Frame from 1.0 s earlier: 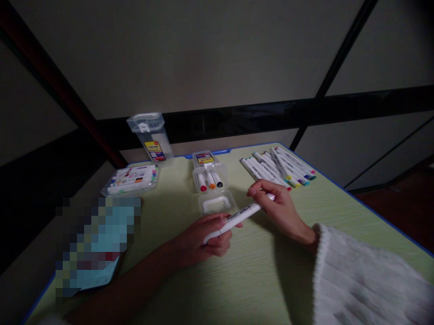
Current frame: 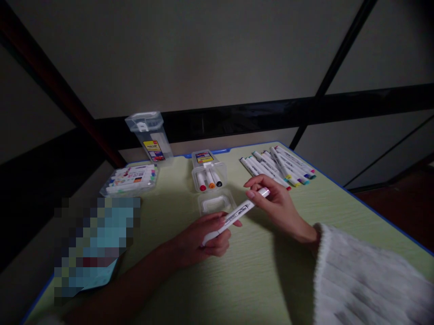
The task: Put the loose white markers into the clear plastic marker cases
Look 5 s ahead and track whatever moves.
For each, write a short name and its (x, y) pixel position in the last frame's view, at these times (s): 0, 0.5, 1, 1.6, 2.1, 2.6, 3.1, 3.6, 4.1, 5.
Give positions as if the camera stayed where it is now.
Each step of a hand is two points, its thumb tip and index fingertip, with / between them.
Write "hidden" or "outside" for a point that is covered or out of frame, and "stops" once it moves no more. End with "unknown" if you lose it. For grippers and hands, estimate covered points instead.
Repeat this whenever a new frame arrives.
right hand: (246, 192)/(246, 190) (245, 193)/(245, 189) (244, 191)/(248, 199) (244, 193)/(245, 197) (241, 196)/(245, 203) (241, 197)/(245, 204) (241, 197)/(245, 203) (240, 198)/(244, 204) stops

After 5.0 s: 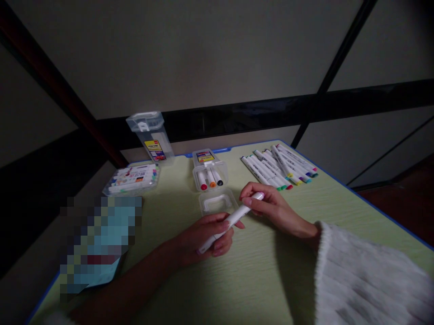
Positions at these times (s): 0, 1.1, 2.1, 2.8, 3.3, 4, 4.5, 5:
white marker with pink ends: (232, 221) (229, 224) (228, 226) (227, 225) (227, 227) (229, 224) (240, 206) (241, 206)
left hand: (234, 225)/(243, 230) (234, 228)/(244, 231) (235, 228)/(244, 230) (236, 235)/(244, 230) (235, 232)/(244, 229) (237, 228)/(244, 229) (229, 212)/(245, 226) (231, 217)/(242, 232)
right hand: (240, 200)/(244, 205) (240, 201)/(243, 204) (239, 197)/(247, 210) (241, 204)/(242, 206) (234, 204)/(241, 210) (240, 199)/(244, 200) (254, 179)/(261, 185) (253, 177)/(259, 184)

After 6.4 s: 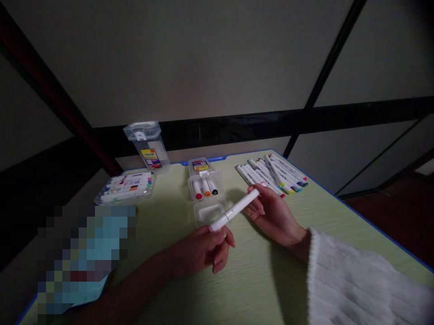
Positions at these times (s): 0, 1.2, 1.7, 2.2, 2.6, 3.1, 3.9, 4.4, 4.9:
white marker with pink ends: (235, 211) (230, 192) (225, 194) (225, 195) (223, 195) (223, 197) (221, 195) stops
right hand: (254, 184)/(251, 191) (237, 215)/(231, 189) (235, 213)/(224, 193) (233, 214)/(221, 194) (234, 214)/(221, 195) (229, 219)/(219, 198) (230, 217)/(220, 203) (228, 214)/(222, 205) (229, 213)/(231, 212)

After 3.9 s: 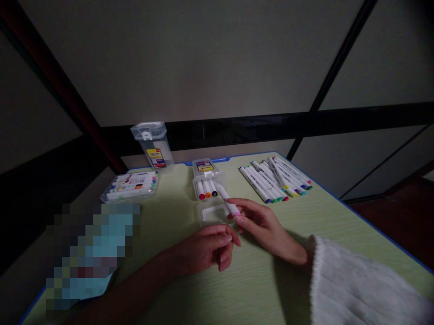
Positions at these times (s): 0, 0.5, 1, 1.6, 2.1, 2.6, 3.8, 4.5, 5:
white marker with pink ends: (224, 196) (223, 196) (222, 195) (222, 195) (221, 193) (220, 191) stops
left hand: (233, 238)/(237, 246) (233, 238)/(236, 245) (233, 238)/(237, 246) (234, 238)/(236, 245) (233, 238)/(237, 246) (233, 238)/(237, 246) (233, 239)/(237, 245) (232, 238)/(236, 244) (234, 242)/(233, 232)
right hand: (233, 218)/(223, 203) (231, 214)/(225, 205) (232, 213)/(234, 213) (235, 219)/(234, 220) (235, 219)/(231, 216) (236, 221)/(227, 211) stops

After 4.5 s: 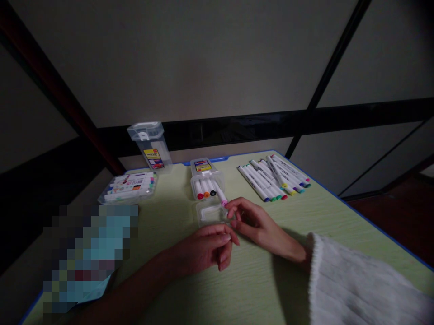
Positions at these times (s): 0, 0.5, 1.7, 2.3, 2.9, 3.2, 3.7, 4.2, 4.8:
left hand: (231, 237)/(235, 244) (233, 242)/(232, 232) (232, 237)/(234, 230) (231, 239)/(234, 231) (231, 238)/(235, 231) (232, 240)/(235, 232) (231, 239)/(234, 232) (231, 239)/(238, 235) (232, 240)/(239, 244)
right hand: (230, 222)/(226, 212) (228, 222)/(226, 214) (229, 221)/(220, 200) (231, 223)/(221, 194) (231, 223)/(223, 201) (231, 222)/(224, 205) (229, 223)/(224, 211) (229, 221)/(226, 213) (234, 207)/(235, 213)

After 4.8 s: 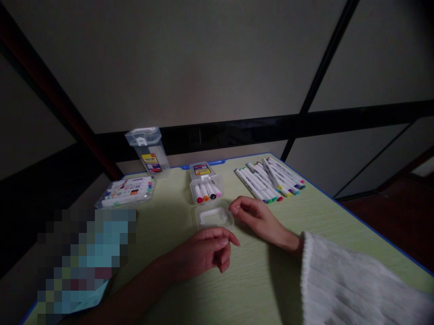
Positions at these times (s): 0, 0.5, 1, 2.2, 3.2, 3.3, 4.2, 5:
white marker with green ends: (259, 183) (259, 183) (259, 183) (259, 185) (251, 157) (256, 154) (245, 164) (241, 213)
right hand: (231, 209)/(232, 215) (258, 193)/(254, 194) (262, 191)/(260, 193) (257, 194)/(264, 196) (261, 178)/(264, 183) (263, 175)/(266, 181) (261, 176)/(265, 186) (258, 179)/(261, 188)

